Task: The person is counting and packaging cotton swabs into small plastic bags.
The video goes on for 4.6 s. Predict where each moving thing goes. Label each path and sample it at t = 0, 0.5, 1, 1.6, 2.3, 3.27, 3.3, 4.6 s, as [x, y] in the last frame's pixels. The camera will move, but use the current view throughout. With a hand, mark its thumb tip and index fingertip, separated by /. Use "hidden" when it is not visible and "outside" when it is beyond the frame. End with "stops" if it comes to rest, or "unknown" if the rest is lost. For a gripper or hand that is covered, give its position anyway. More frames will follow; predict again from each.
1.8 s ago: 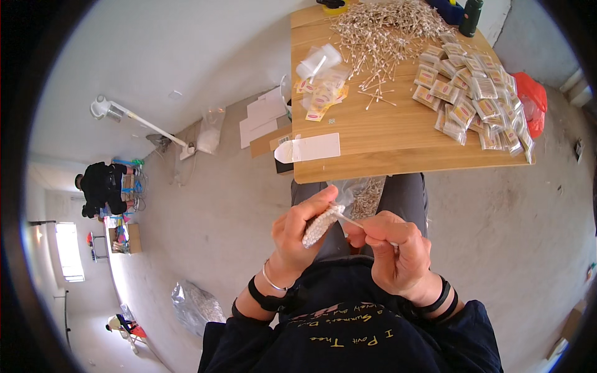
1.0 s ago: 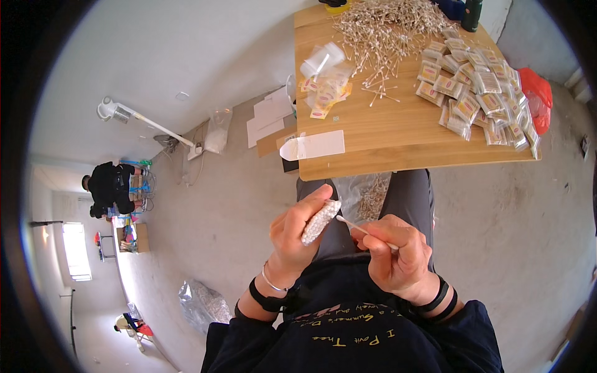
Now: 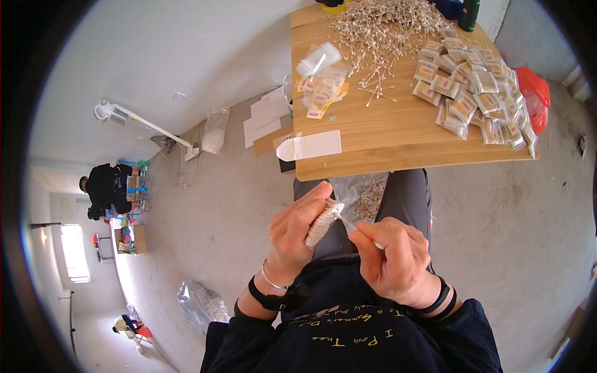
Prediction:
small clear plastic bag of cotton swabs: [324, 224] [325, 221] [326, 218] [332, 219] [328, 216] [332, 214] [332, 214] [287, 183]
single wooden cotton swab: [357, 229] [362, 224] [367, 225] [362, 226] [368, 218] [378, 218] [377, 218] hidden
left hand: [334, 210]/[322, 200] [337, 208]/[325, 196] [337, 206]/[326, 192] [340, 208]/[329, 195] [341, 203]/[329, 190] [343, 203]/[331, 190] [343, 203]/[331, 190] [265, 164]/[287, 158]
right hand: [347, 236]/[364, 229] [349, 230]/[364, 219] [355, 230]/[372, 222] [351, 228]/[365, 226] [360, 225]/[374, 216] [372, 218]/[384, 216] [370, 218]/[383, 216] [327, 214]/[321, 207]

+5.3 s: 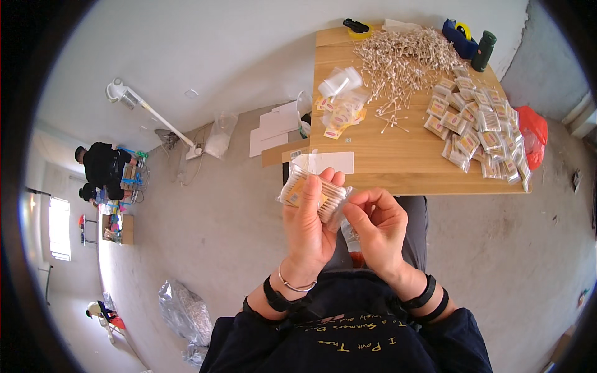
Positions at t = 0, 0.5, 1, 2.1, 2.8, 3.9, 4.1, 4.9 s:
small clear plastic bag of cotton swabs: [315, 196] [313, 194] [313, 194] [328, 190] [338, 194] [342, 210] [341, 208] [321, 194]
left hand: [305, 177]/[320, 172] [309, 177]/[317, 168] [318, 180]/[314, 173] [330, 178]/[336, 172] [347, 188]/[342, 180] [358, 200]/[345, 193] [359, 201]/[341, 193] [322, 179]/[328, 170]
right hand: [346, 208]/[354, 201] [341, 206]/[351, 200] [352, 199]/[348, 192] [363, 196]/[359, 191] [369, 201]/[367, 197] [365, 201]/[363, 196] [364, 201]/[364, 197] [358, 198]/[353, 194]

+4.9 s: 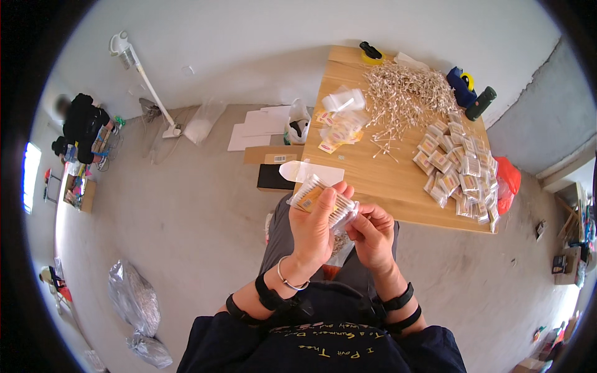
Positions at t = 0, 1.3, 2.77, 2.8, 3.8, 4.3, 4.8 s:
left hand: [330, 190]/[334, 183] [339, 198]/[340, 187] [333, 184]/[340, 182] [330, 183]/[339, 183] [309, 188]/[331, 180] [308, 189]/[328, 187] [318, 192]/[325, 180]
right hand: [355, 213]/[352, 209] [360, 212]/[352, 211] [359, 211]/[357, 213] [357, 212]/[356, 212] [334, 219]/[356, 216] [346, 213]/[347, 207] [354, 212]/[353, 207]

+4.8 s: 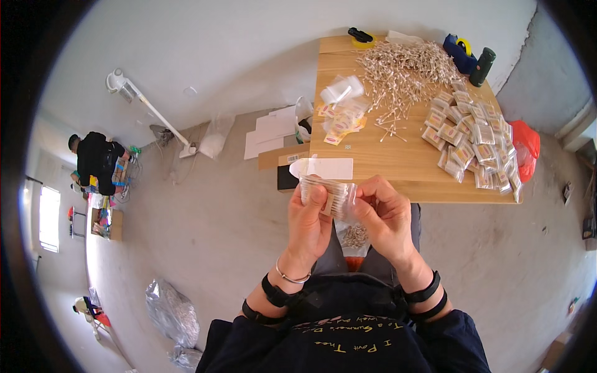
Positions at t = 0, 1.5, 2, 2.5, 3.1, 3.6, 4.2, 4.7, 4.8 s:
small clear plastic bag of cotton swabs: [328, 197] [335, 202] [336, 201] [335, 201] [350, 199] [359, 195] [371, 202] [365, 200] [362, 199]
left hand: [315, 186]/[323, 173] [337, 194]/[332, 187] [334, 192]/[332, 186] [335, 190]/[332, 187] [360, 192]/[346, 194] [367, 188]/[347, 193] [372, 197]/[357, 194] [370, 195]/[358, 189] [367, 194]/[355, 188]
right hand: [355, 200]/[353, 196] [360, 197]/[360, 194] [357, 198]/[359, 194] [356, 198]/[358, 193] [366, 198]/[358, 193] [373, 191]/[359, 190] [388, 191]/[357, 186] [377, 196]/[355, 188] [375, 196]/[354, 189]

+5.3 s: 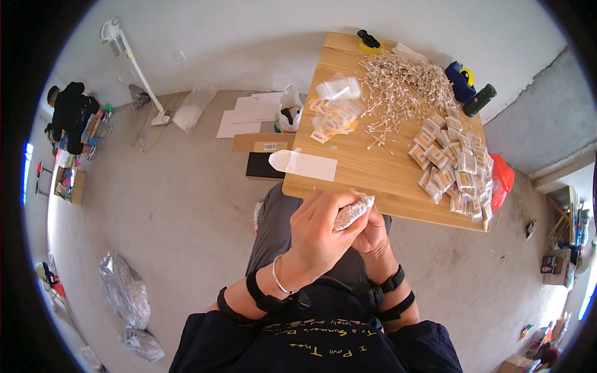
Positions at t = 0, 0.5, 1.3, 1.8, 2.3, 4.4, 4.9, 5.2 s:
small clear plastic bag of cotton swabs: [353, 213] [346, 209] [346, 204] [344, 198] [348, 199] [332, 195] [332, 194] [338, 195]
left hand: [364, 208]/[356, 198] [364, 209]/[350, 198] [350, 203]/[341, 194] [347, 198]/[335, 186] [353, 198]/[337, 177] [331, 194]/[324, 173] [339, 188]/[327, 176] [345, 189]/[332, 177]
right hand: [363, 205]/[347, 195] [362, 207]/[350, 194] [365, 201]/[354, 189] [366, 198]/[361, 194] [369, 198]/[359, 190] [356, 200]/[350, 199] [357, 193]/[348, 197] [357, 193]/[346, 195]

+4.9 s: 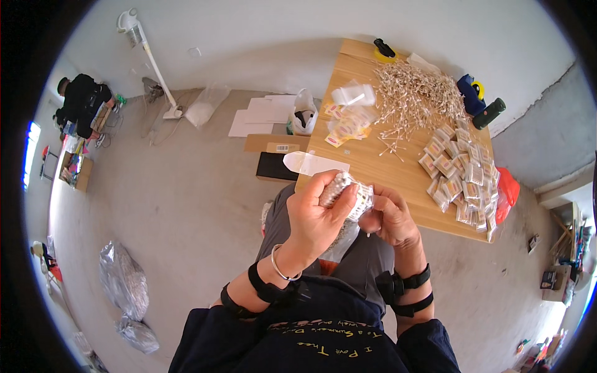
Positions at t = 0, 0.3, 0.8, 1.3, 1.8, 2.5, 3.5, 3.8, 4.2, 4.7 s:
small clear plastic bag of cotton swabs: [347, 195] [352, 196] [356, 205] [350, 198] [364, 205] [362, 213] [360, 217] [362, 219] [359, 218] [349, 216]
left hand: [355, 189]/[343, 177] [361, 190]/[349, 178] [371, 200]/[354, 193] [362, 196]/[347, 188] [355, 197]/[360, 189] [358, 204]/[364, 195] [372, 223]/[367, 195] [376, 227]/[368, 197] [381, 215]/[372, 185] [369, 209]/[363, 183]
right hand: [370, 196]/[361, 199] [370, 196]/[360, 198] [367, 196]/[354, 193] [386, 190]/[361, 184] [385, 181]/[362, 189] [382, 183]/[355, 196] [379, 180]/[355, 195] [380, 179]/[357, 194] [379, 183]/[355, 187] [377, 185]/[351, 189]

